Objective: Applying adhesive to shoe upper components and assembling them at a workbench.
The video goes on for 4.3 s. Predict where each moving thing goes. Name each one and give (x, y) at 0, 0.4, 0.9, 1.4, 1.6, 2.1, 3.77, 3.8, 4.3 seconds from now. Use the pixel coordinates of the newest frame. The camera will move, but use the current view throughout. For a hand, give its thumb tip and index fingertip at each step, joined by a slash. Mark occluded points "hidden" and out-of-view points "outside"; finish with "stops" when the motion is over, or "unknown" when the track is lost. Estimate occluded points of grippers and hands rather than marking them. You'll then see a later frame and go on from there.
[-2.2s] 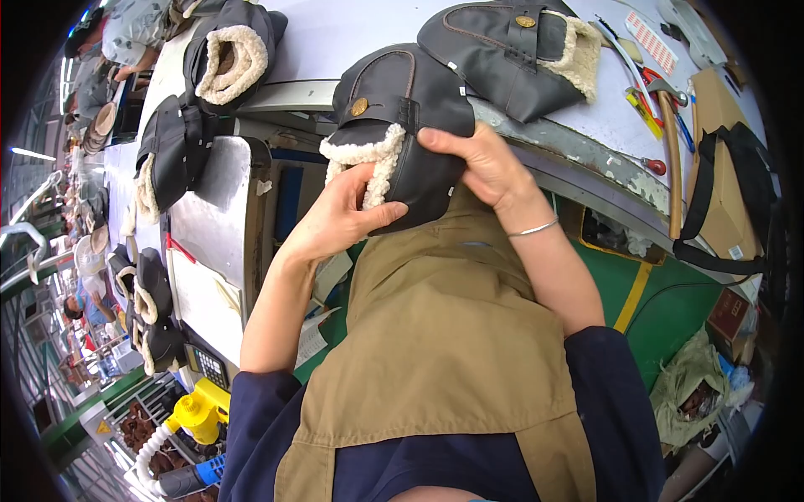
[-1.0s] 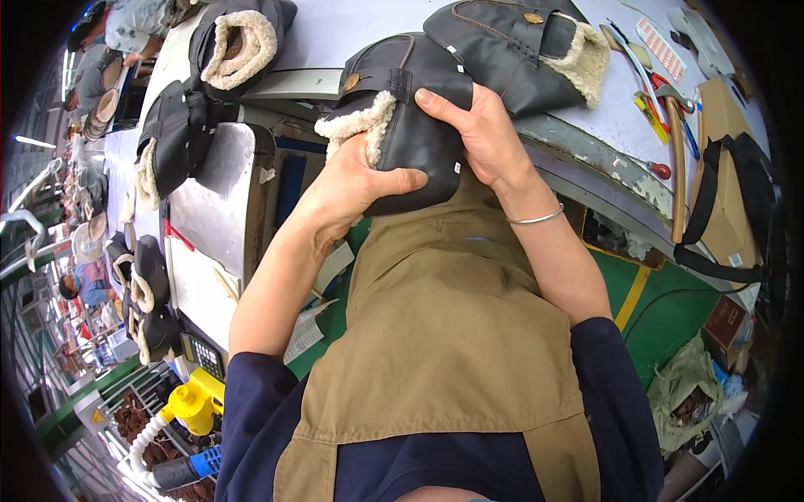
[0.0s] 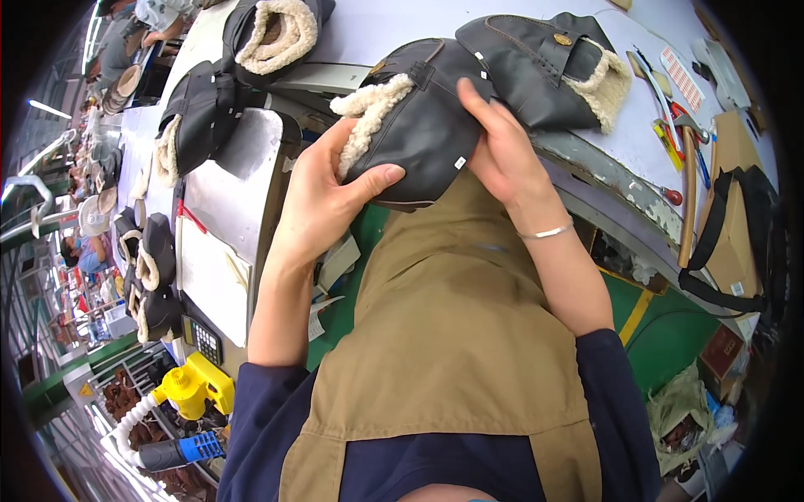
black fleece-lined shoe upper: (415, 123) (418, 116) (425, 67) (390, 74) (390, 68) (382, 47) (386, 50) (386, 50) (394, 47)
left hand: (403, 170)/(386, 131) (406, 154)/(394, 115) (387, 56)/(400, 42) (401, 141)/(389, 109) (388, 127)/(381, 123) (334, 98)/(334, 98) (339, 98)/(343, 80) (340, 97)/(345, 79) (350, 89)/(365, 62)
right hand: (461, 82)/(436, 81) (423, 157)/(407, 135) (490, 93)/(465, 70) (414, 129)/(403, 106) (412, 114)/(397, 103) (353, 92)/(345, 84) (367, 97)/(358, 85) (367, 98)/(359, 85) (368, 79)/(359, 73)

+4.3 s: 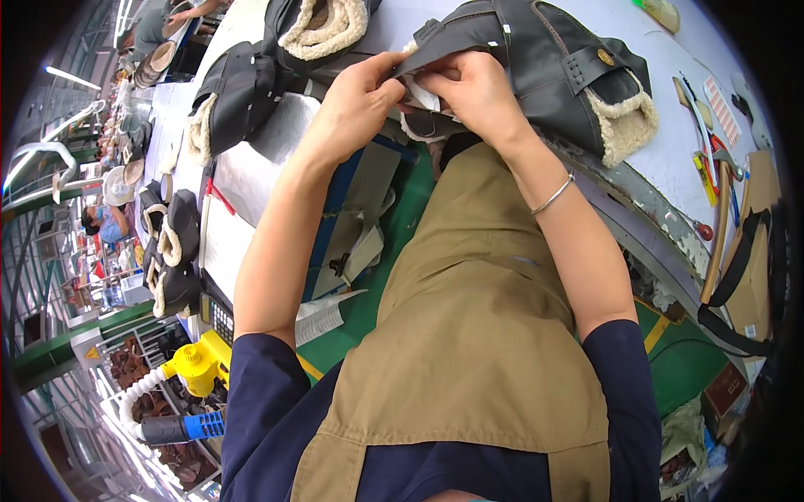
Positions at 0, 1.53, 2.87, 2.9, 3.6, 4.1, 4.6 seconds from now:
black fleece-lined shoe upper: (447, 48) (455, 64) (533, 123) (535, 127) (536, 132) (532, 133) (516, 140)
left hand: (400, 86)/(417, 60) (403, 82)/(416, 54) (558, 143)/(560, 147) (557, 146)/(559, 146) (556, 183)/(546, 143) (543, 191)/(528, 145) (515, 211)/(512, 167)

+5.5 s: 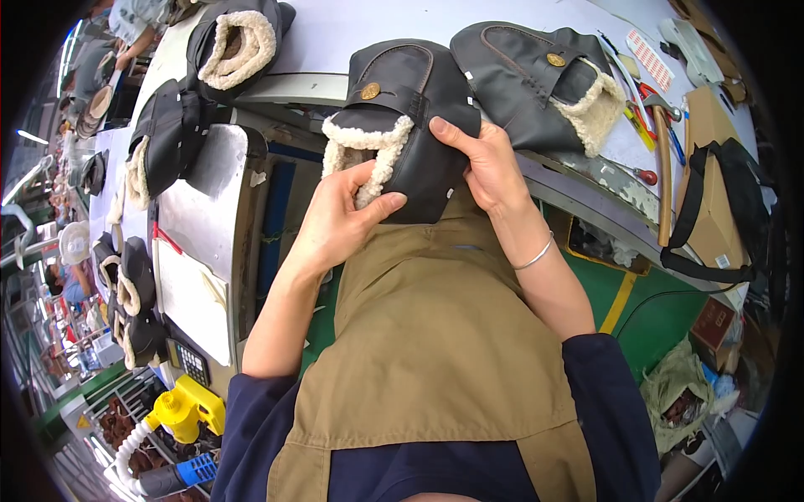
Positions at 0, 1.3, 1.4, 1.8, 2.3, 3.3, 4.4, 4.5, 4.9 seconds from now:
black fleece-lined shoe upper: (402, 129) (441, 164) (442, 175) (442, 178) (416, 115) (420, 116) (423, 120) (416, 122) (418, 125)
wooden-handled hammer: (663, 156) (663, 156) (663, 156) (663, 156) (663, 156) (719, 73) (441, 73) (426, 97) (431, 85)
left hand: (402, 201)/(401, 173) (337, 130)/(363, 127) (357, 104)/(385, 110) (389, 94)/(407, 93) (397, 72)/(369, 72) (396, 69)/(371, 73) (400, 62)/(381, 67) stops
right hand: (435, 124)/(427, 112) (481, 92)/(455, 99) (481, 99)/(455, 108) (472, 126)/(451, 130) (580, 150)/(569, 151) unknown

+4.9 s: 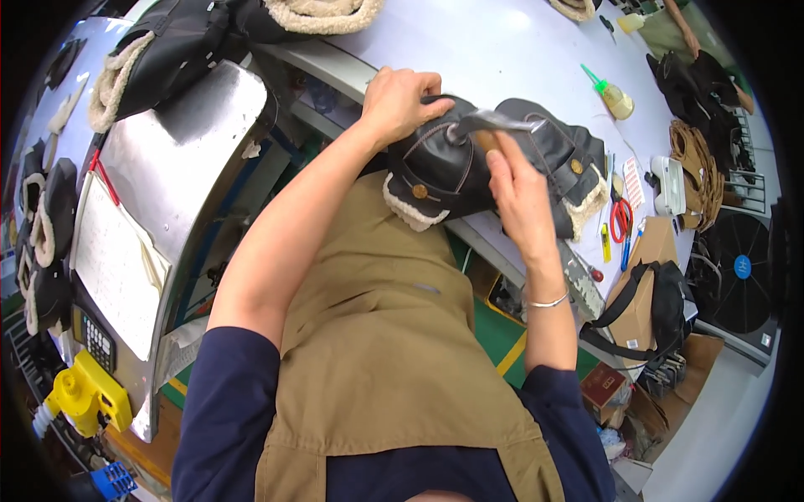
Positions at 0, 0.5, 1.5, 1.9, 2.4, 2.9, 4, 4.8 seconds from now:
black fleece-lined shoe upper: (436, 166) (441, 162) (428, 152) (434, 150) (429, 148) (438, 143) (434, 178) (418, 189)
wooden-handled hammer: (490, 149) (510, 138) (473, 137) (509, 127) (492, 163) (619, 226) (616, 243) (616, 243)
left hand: (451, 102)/(428, 95) (448, 103)/(424, 96) (459, 85)/(434, 77) (460, 83)/(432, 76) (458, 84)/(431, 75) (436, 71)/(418, 76) (433, 141)/(427, 137) (382, 198)/(378, 181)
right hand: (495, 154)/(493, 135) (502, 143)/(498, 129) (473, 134)/(470, 115) (505, 127)/(502, 113) (492, 165)/(489, 151) (621, 221)/(626, 217) (461, 104)/(457, 122) (480, 89)/(471, 116)

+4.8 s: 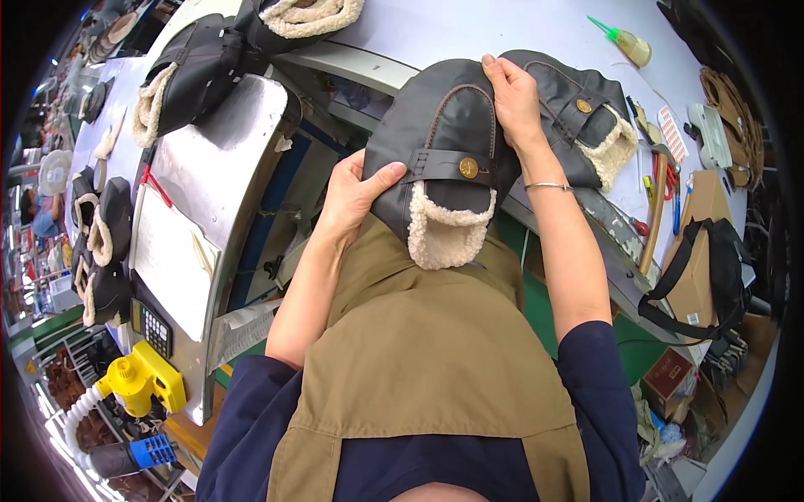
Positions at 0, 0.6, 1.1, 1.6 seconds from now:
black fleece-lined shoe upper: (442, 159) (445, 138) (452, 122) (428, 111)
left hand: (405, 169)/(403, 156) (370, 176)/(406, 151) (373, 179)/(400, 162) (355, 160)/(380, 152)
right hand: (484, 55)/(484, 83) (472, 20)/(467, 41) (483, 16)/(483, 25) (480, 12)/(482, 25)

